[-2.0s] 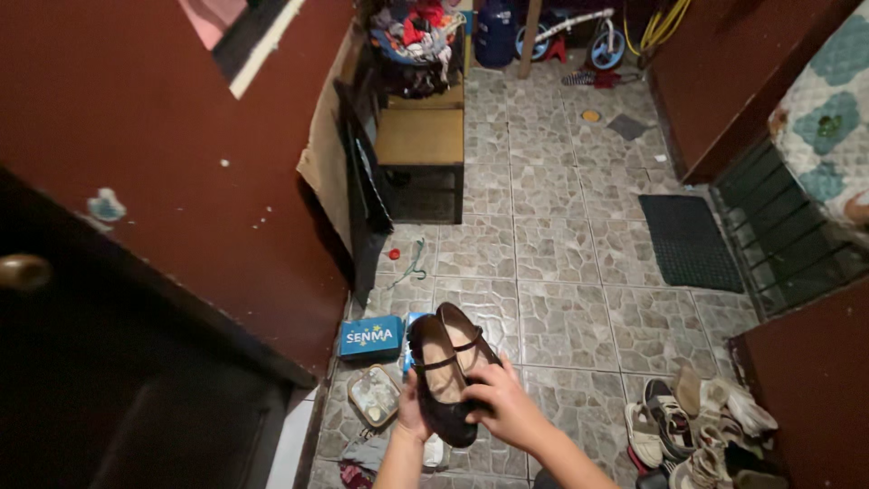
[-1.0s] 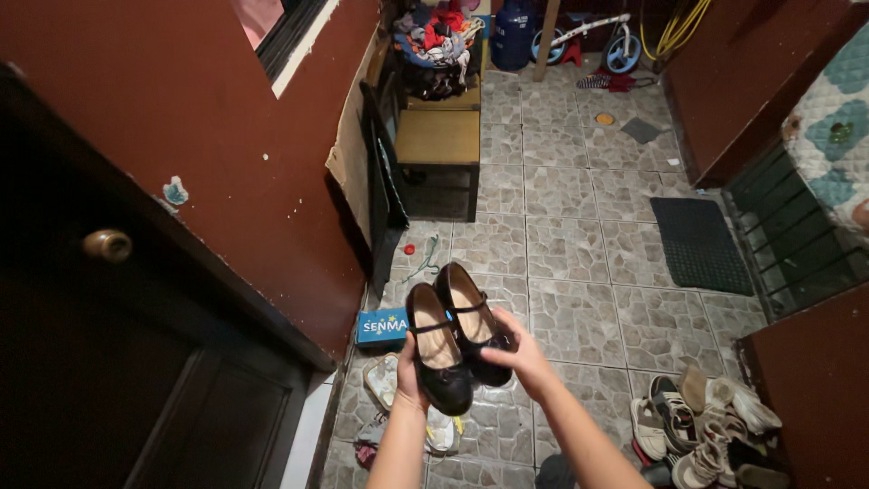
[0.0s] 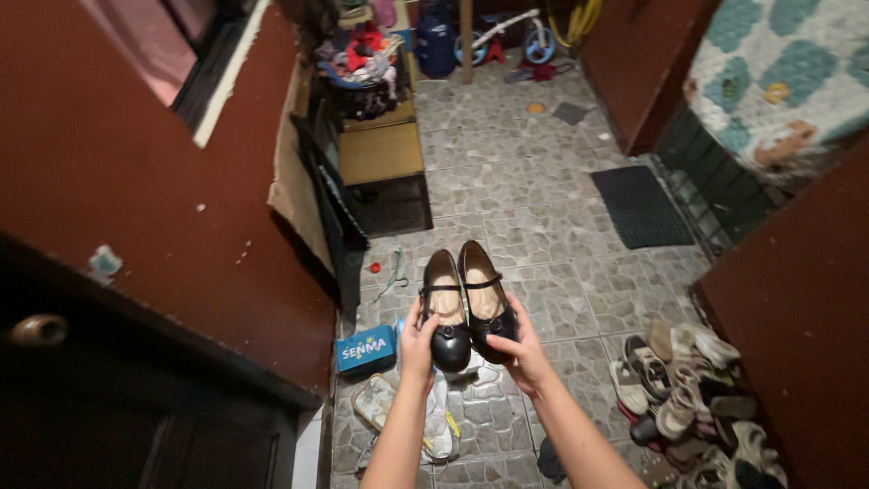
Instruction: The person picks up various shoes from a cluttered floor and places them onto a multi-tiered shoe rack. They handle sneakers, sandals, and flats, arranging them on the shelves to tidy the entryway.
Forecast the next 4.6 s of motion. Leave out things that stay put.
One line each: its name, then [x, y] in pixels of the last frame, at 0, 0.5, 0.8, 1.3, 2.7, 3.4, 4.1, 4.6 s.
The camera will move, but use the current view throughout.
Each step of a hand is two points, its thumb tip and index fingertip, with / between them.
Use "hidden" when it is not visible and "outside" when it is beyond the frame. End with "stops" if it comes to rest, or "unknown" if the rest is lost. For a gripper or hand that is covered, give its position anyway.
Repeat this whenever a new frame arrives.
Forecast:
black Mary Jane shoe: [445, 312] [523, 311] [583, 315] [743, 338] outside outside outside outside
black Mary Jane shoe: [486, 302] [569, 313] [634, 324] [802, 363] outside outside outside outside
left hand: [435, 317]/[423, 295] [517, 313]/[501, 279] [575, 316]/[561, 288] [740, 362]/[716, 311] outside outside outside outside
right hand: [489, 342]/[504, 294] [567, 352]/[585, 308] [628, 363]/[652, 322] [789, 402]/[833, 382] outside outside outside outside

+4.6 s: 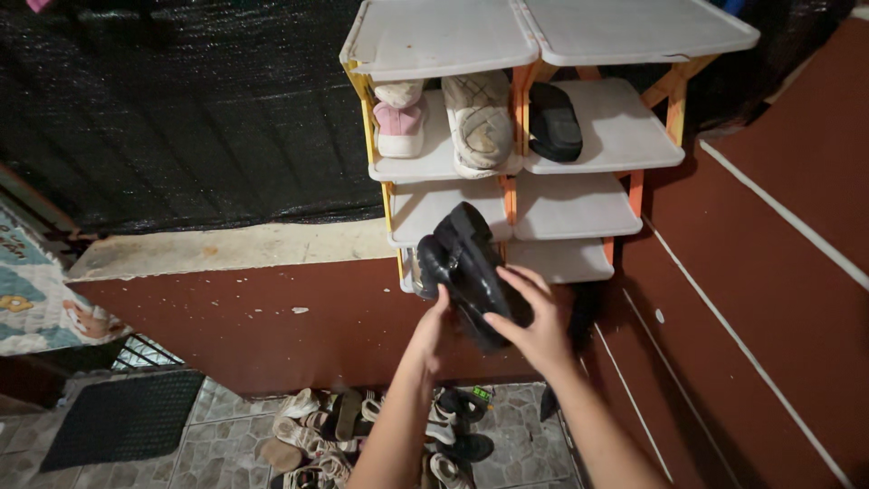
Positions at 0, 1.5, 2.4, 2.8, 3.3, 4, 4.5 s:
black Mary Jane shoe: [434, 269] [428, 260] [404, 232] [399, 232] [399, 231] [402, 224] [402, 224]
black Mary Jane shoe: [477, 272] [429, 224] [406, 209] [404, 207] [405, 209] [415, 200] [413, 189]
left hand: [441, 286]/[474, 296] [410, 271]/[414, 248] [431, 241]/[394, 219] [424, 237]/[395, 219] [416, 232]/[395, 221] [350, 321]/[316, 305] [302, 393]/[261, 383]
right hand: [489, 317]/[501, 271] [418, 268]/[421, 200] [398, 215]/[405, 180] [399, 212]/[404, 181] [396, 231]/[398, 182] [414, 238]/[418, 192] [391, 253]/[399, 208]

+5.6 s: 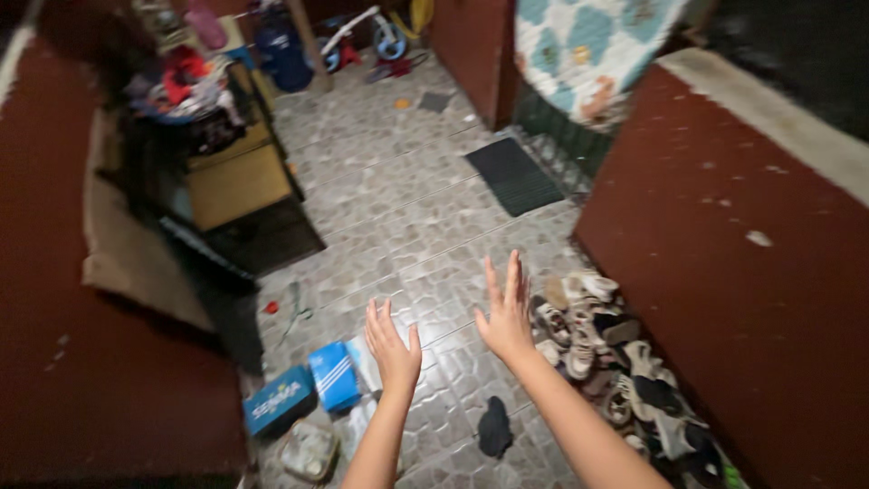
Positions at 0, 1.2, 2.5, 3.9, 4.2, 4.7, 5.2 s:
small beige high-top sneaker: [581, 350] [581, 350] [581, 350] [584, 366] [575, 362] [558, 355] [556, 363]
left hand: [413, 326]/[385, 300] [353, 459]/[327, 439] [410, 420]/[404, 401] [535, 402]/[536, 381] [545, 385]/[537, 369] [551, 366]/[546, 355] [548, 375]/[543, 364]
right hand: [476, 310]/[490, 258] [417, 396]/[401, 358] [461, 388]/[443, 365] [570, 383]/[604, 372] [561, 379]/[589, 372] [560, 378]/[574, 359] [603, 362]/[600, 346]

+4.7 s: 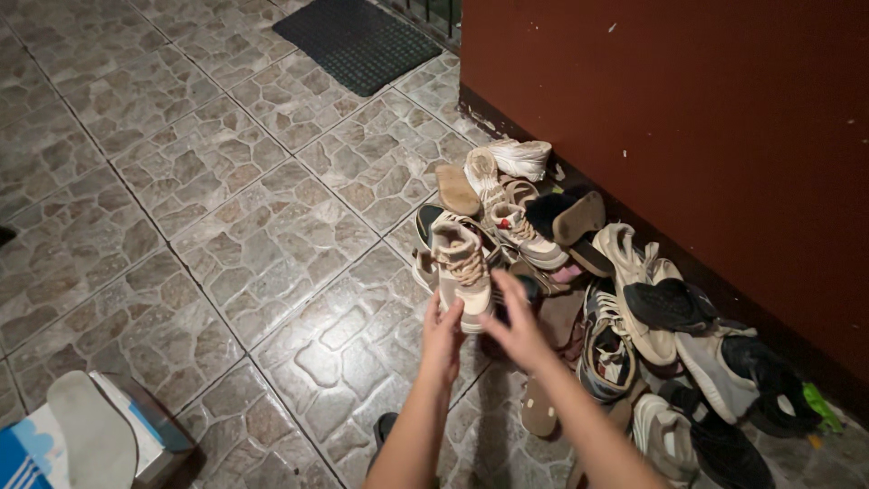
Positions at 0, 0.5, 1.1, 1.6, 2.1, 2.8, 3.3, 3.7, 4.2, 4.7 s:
small beige high-top sneaker: [463, 273] [464, 294] [455, 310] [435, 318] [437, 320] [371, 319] [256, 371] [245, 390] [251, 389] [217, 372]
small beige high-top sneaker: [525, 235] [525, 235] [511, 227] [495, 272] [502, 274] [402, 312] [279, 348] [274, 361] [278, 354] [247, 343]
left hand: [459, 301]/[447, 283] [457, 319]/[447, 301] [448, 336]/[440, 317] [431, 341]/[431, 328] [429, 344]/[421, 334] [366, 349]/[362, 333] [283, 403]/[264, 386] [271, 420]/[255, 407] [305, 409]/[282, 409] [266, 403]/[246, 393]
right hand: [480, 317]/[497, 274] [541, 266]/[531, 242] [541, 261]/[543, 253] [495, 323]/[500, 305] [504, 294]/[512, 300] [444, 319]/[435, 304] [340, 359]/[340, 322] [319, 365]/[316, 338] [335, 380]/[324, 353] [309, 364]/[281, 344]

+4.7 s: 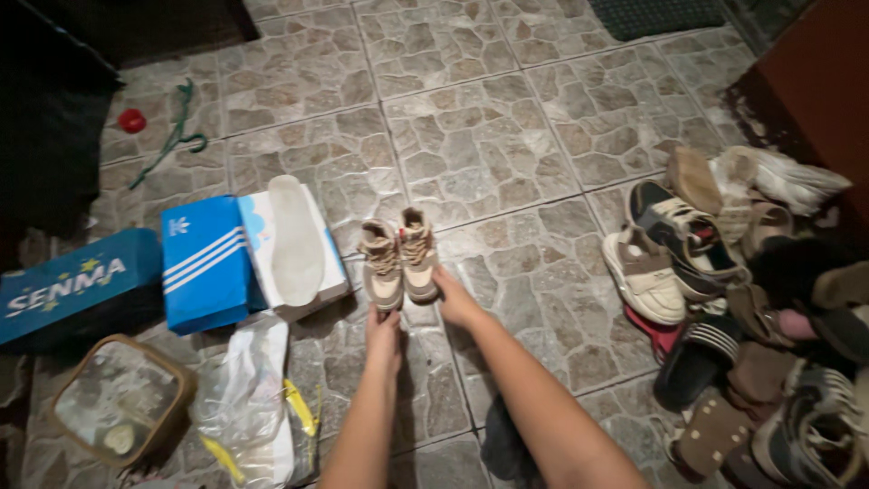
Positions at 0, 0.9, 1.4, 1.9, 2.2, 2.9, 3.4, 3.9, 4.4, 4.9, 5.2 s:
small beige high-top sneaker: [383, 265] [405, 286] stops
small beige high-top sneaker: [418, 254] [442, 275] stops
black sneaker with cream laces: [683, 238] [681, 249] [719, 264] [740, 325] [698, 323] [672, 344] [654, 333] [603, 328] [609, 323] [611, 322] [610, 315]
black sneaker with cream laces: [808, 428] [808, 428] [808, 428] [808, 428] [808, 428] [818, 442] [814, 416] [700, 358] [692, 355] [675, 354] [661, 352]
left hand: [397, 311]/[382, 293] [603, 336]/[585, 303] [634, 353]/[625, 319] [687, 364]/[654, 335] [655, 381]/[630, 343] [634, 394]/[616, 352] [617, 385]/[602, 346] [571, 377]/[565, 340] [592, 377]/[575, 357] [628, 379]/[607, 363] [608, 369]/[601, 357]
right hand: [444, 299]/[429, 268] [690, 314]/[691, 275] [700, 326]/[697, 311] [713, 406]/[714, 397] [712, 415]/[729, 403] [766, 439]/[776, 418] [760, 424]/[762, 397] [630, 400]/[644, 377] [678, 394]/[698, 363] [676, 413]/[689, 371] [668, 390]/[684, 363]

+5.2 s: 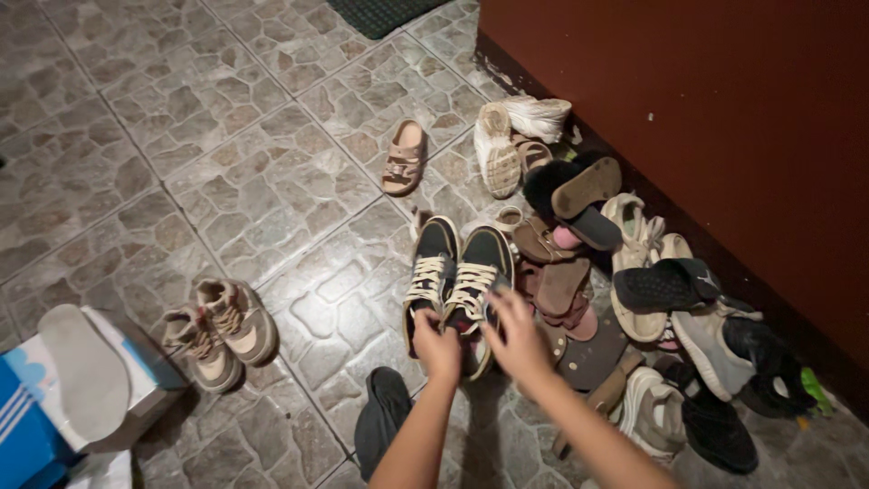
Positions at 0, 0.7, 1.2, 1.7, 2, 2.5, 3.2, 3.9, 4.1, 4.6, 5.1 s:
black sneaker with cream laces: [429, 281] [383, 328] [384, 338] [383, 342] [342, 353] [262, 428] [243, 436] [227, 447] stops
black sneaker with cream laces: [477, 295] [390, 388] [372, 403] [367, 407] [317, 424] outside outside outside stops
left hand: [446, 328]/[437, 321] [336, 360]/[340, 345] [345, 375]/[330, 372] [365, 386]/[324, 355] [316, 396]/[297, 358] [210, 459]/[215, 420] [198, 463]/[200, 429] [278, 410]/[258, 380] [322, 375]/[307, 341] [405, 350]/[400, 316] [469, 360]/[469, 325]
right hand: [485, 328]/[492, 298] [439, 313]/[444, 301] [447, 323]/[444, 321] [446, 328]/[446, 322] [412, 349]/[410, 335] [338, 443]/[343, 425] [328, 476]/[326, 426] [340, 412]/[328, 354] [355, 375]/[353, 310] [466, 336]/[476, 280] [517, 327]/[515, 294]

